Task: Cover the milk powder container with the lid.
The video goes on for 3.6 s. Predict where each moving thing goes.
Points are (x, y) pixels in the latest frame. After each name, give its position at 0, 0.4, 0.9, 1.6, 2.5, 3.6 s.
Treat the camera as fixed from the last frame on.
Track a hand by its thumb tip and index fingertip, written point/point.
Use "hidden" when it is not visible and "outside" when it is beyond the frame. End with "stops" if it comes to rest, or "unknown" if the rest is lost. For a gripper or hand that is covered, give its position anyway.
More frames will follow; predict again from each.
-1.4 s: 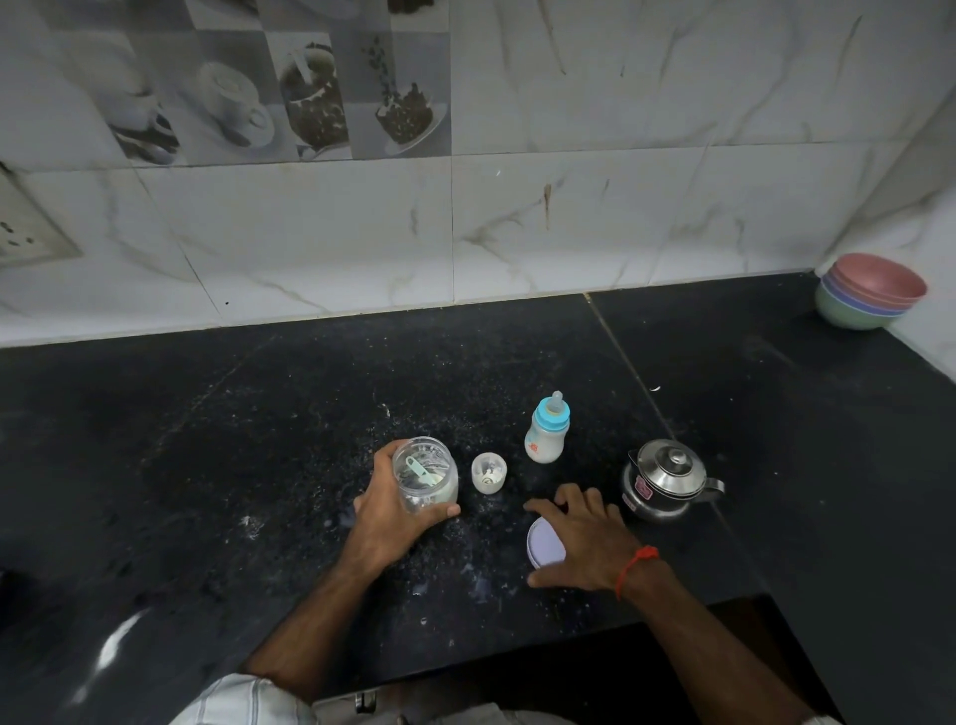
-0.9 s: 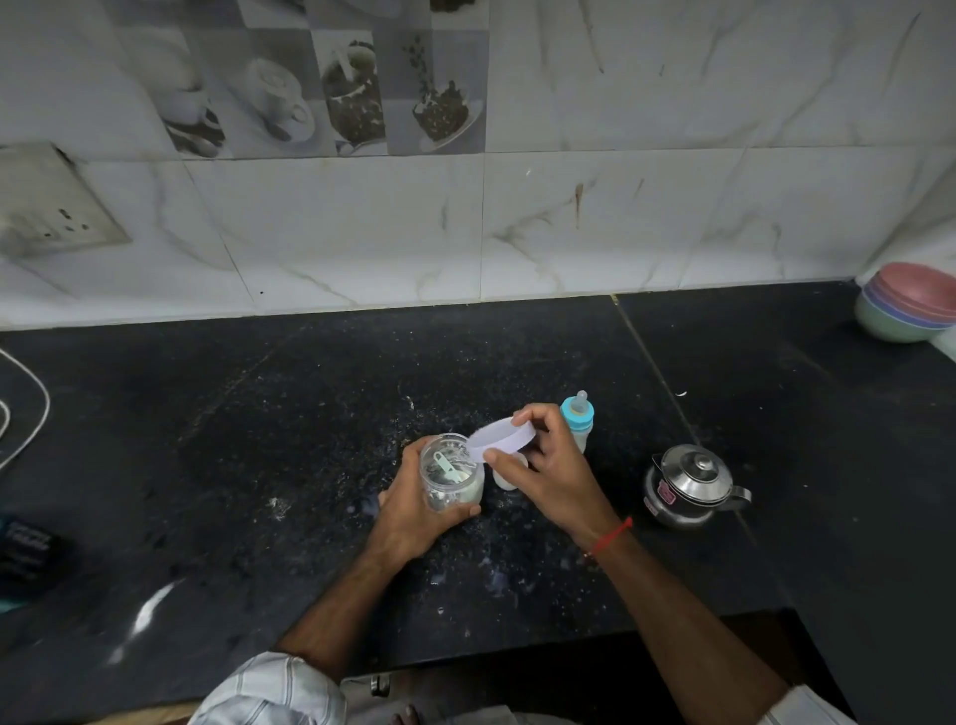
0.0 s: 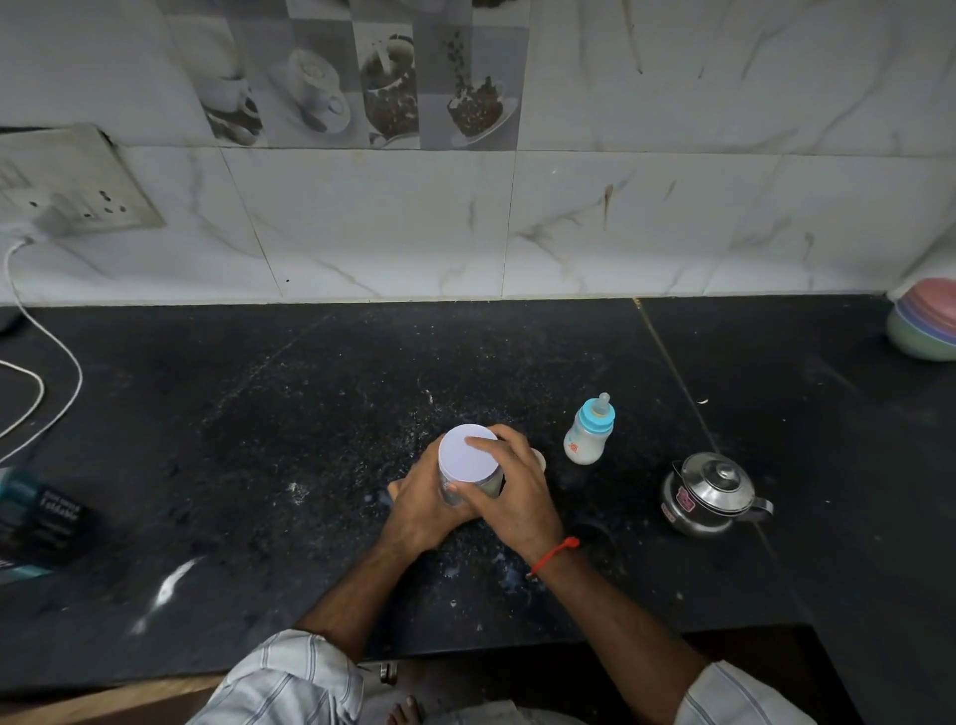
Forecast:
round lavender lid: (469, 451) (469, 452) (470, 453) (468, 454) (471, 454) (471, 431)
left hand: (493, 504)/(468, 438) (499, 507)/(459, 435) (498, 504)/(460, 434) (498, 508)/(455, 439) (491, 515)/(471, 441) (512, 476)/(448, 411)
right hand: (452, 490)/(466, 441) (496, 472)/(490, 419) (483, 485)/(458, 420) (468, 498)/(459, 420) (457, 486)/(458, 423) (499, 447)/(520, 421)

